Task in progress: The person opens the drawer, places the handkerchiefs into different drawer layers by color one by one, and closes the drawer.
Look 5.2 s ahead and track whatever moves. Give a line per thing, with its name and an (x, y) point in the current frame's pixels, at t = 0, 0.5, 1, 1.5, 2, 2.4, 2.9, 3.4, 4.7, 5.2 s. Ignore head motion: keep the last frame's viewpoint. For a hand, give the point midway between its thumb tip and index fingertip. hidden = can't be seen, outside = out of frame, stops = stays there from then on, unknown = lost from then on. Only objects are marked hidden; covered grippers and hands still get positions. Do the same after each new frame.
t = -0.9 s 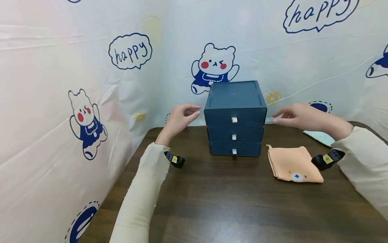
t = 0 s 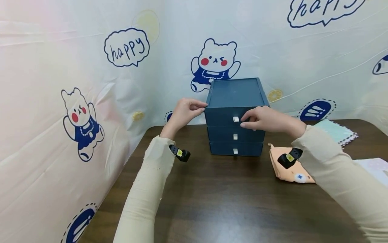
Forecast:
blue plastic drawer with white tab: (235, 117) (234, 116) (235, 116) (236, 121) (236, 126) (237, 131) (238, 137) (240, 144) (242, 157) (242, 157)
right hand: (237, 124) (231, 125) (233, 125) (234, 130) (237, 134) (238, 140) (238, 147) (239, 154) (240, 169) (254, 170)

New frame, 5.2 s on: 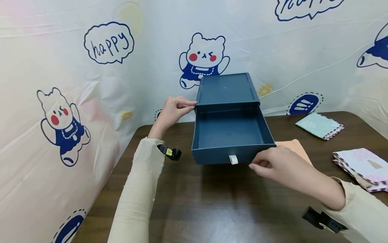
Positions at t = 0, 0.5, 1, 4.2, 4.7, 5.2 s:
peach bear-face handkerchief: (293, 149) (293, 149) (293, 149) hidden hidden (303, 139)
right hand: (245, 168) (263, 170) (279, 163) unknown

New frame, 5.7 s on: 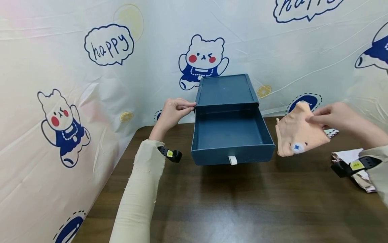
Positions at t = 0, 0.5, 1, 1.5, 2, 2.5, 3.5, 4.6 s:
peach bear-face handkerchief: (300, 131) (301, 123) (299, 112) (299, 99) (290, 88) (268, 92) (234, 111) (227, 124)
right hand: (304, 119) (305, 110) (305, 98) (308, 81) (300, 69) (271, 72) (233, 94) (222, 109)

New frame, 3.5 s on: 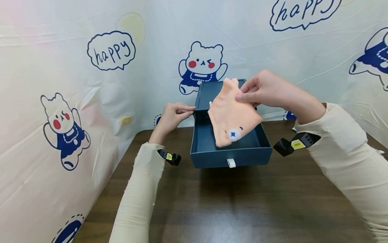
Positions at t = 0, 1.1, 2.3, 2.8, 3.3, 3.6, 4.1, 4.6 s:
peach bear-face handkerchief: (232, 115) (225, 127) (227, 136) stops
right hand: (231, 99) (221, 113) (233, 131) (237, 127) (241, 123) (244, 120) (252, 119) (256, 134)

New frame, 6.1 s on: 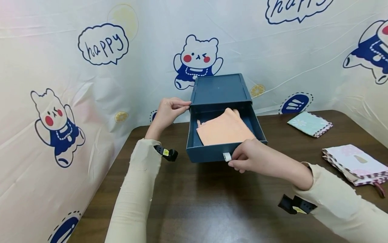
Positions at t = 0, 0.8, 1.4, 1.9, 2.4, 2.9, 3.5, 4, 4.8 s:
blue plastic drawer with white tab: (227, 153) (224, 144) (222, 131) (222, 124) (221, 117) (221, 113) stops
right hand: (225, 166) (219, 157) (218, 143) (216, 134) (216, 125) (215, 120) (217, 124) (220, 133) (217, 137)

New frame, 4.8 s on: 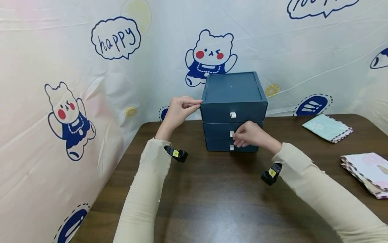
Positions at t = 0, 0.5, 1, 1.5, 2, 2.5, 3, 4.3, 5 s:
blue plastic drawer with white tab: (232, 132) (233, 136) (234, 144) (236, 152) (236, 160) (236, 167) stops
right hand: (228, 138) (228, 144) (230, 153) (231, 161) (232, 170) (232, 178) (232, 179) (277, 175) (304, 168)

